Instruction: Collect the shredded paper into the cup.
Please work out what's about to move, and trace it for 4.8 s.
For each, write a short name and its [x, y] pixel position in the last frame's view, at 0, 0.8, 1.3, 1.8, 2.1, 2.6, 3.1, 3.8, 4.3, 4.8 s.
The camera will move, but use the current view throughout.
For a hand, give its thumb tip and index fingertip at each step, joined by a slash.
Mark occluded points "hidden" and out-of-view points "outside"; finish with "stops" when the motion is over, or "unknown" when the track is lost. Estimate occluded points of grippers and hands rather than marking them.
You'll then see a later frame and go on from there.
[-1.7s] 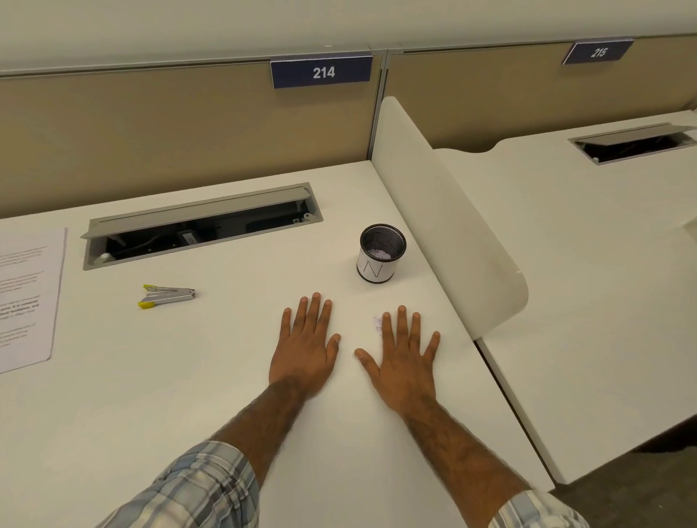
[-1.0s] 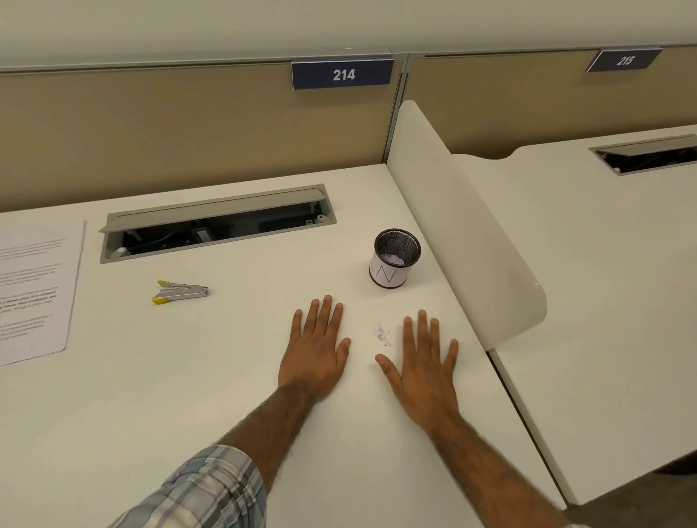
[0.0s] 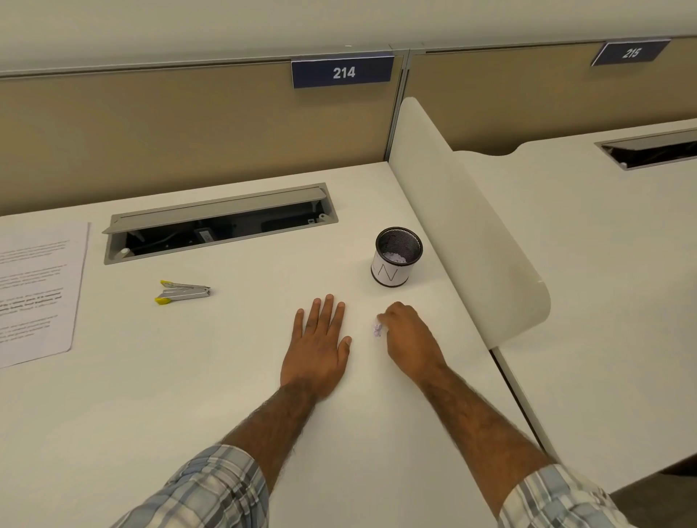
shredded white paper bits: [378, 328] hidden hidden hidden [392, 303] [398, 242] [395, 257] stops
right hand: [395, 332]/[381, 331] [382, 335]/[376, 333] [387, 339]/[378, 339] [383, 327]/[376, 326] [392, 302]/[392, 296] [409, 234]/[400, 233] [416, 234]/[399, 237] [414, 227]/[399, 222] [419, 293]/[405, 285] [420, 228]/[410, 222]

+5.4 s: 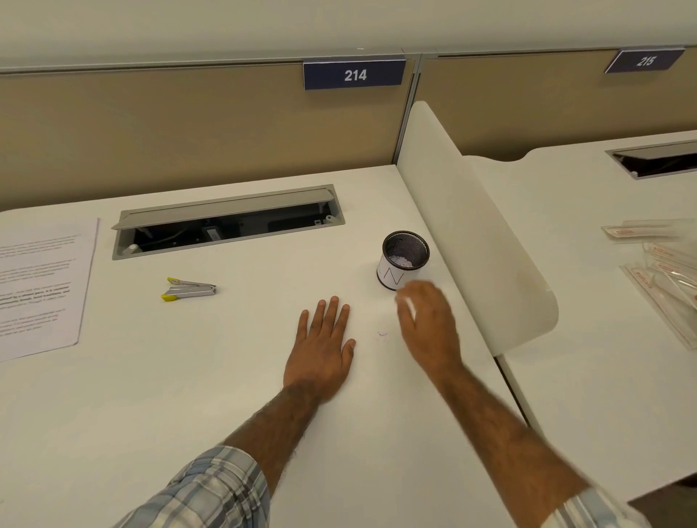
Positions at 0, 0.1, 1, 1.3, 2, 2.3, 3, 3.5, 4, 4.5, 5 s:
small shredded paper scraps: [382, 334] [382, 334] [382, 334] [372, 335] hidden hidden [414, 248] [406, 240] hidden hidden hidden
right hand: [397, 307]/[401, 297] [389, 350]/[409, 322] [364, 367]/[380, 328] [382, 344]/[374, 333] [377, 335]/[369, 337] [376, 331]/[372, 334] [416, 250]/[412, 250] [419, 239]/[405, 243] [423, 235]/[407, 233] [405, 295]/[392, 284] [364, 370]/[384, 332]

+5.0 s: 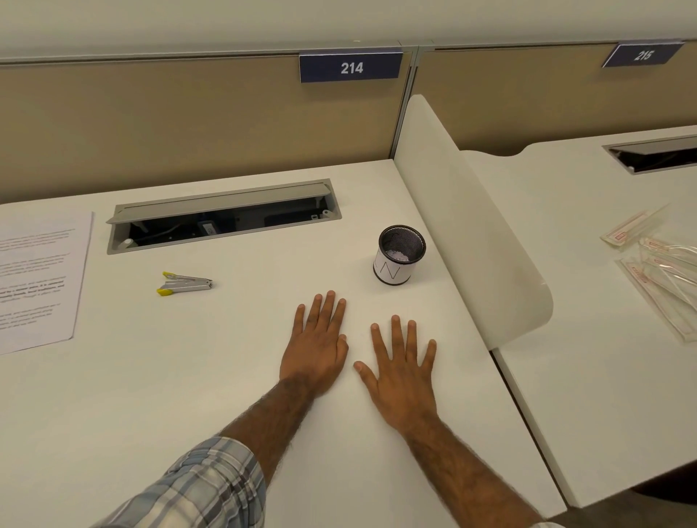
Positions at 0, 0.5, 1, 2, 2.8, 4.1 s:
tiny white paper scrap: hidden hidden hidden [416, 243] [401, 236] hidden
right hand: [360, 363]/[380, 327] [358, 368]/[375, 328] [350, 361]/[366, 325] [418, 253]/[409, 245] [406, 239]/[409, 247] [350, 370]/[375, 328]

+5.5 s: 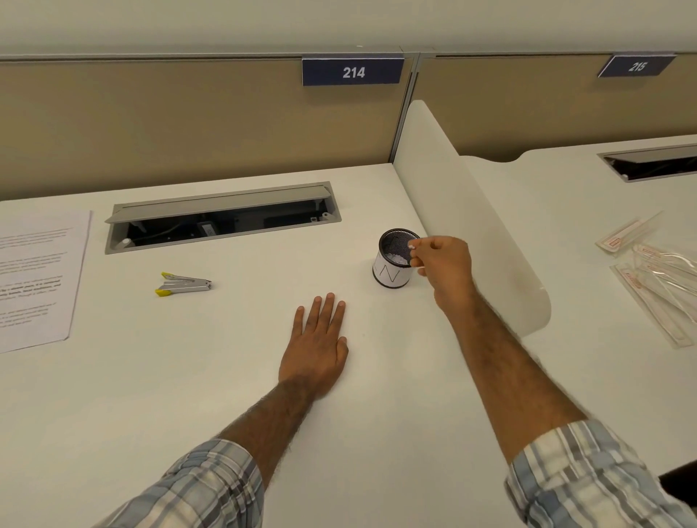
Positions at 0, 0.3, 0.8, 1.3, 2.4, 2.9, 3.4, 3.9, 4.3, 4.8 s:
right hand: [420, 252]/[409, 248] [426, 245]/[412, 242] [430, 271]/[425, 261] [358, 366]/[374, 330] [387, 341]/[403, 313] [411, 313]/[401, 300] [424, 245]/[417, 244] [426, 242]/[424, 247] [382, 332]/[389, 313] [373, 345]/[390, 315]

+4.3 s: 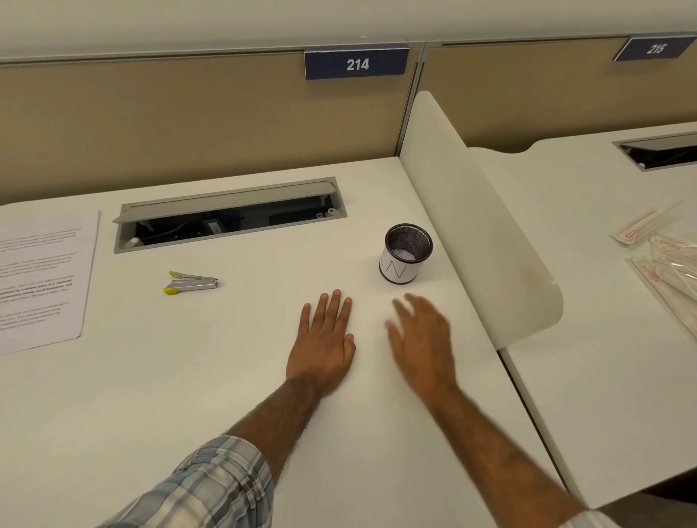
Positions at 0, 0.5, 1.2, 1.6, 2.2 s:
right hand: [389, 329]/[395, 309] [379, 342]/[397, 312] [373, 341]/[386, 308] [432, 239]/[420, 237] [400, 228]/[418, 239]

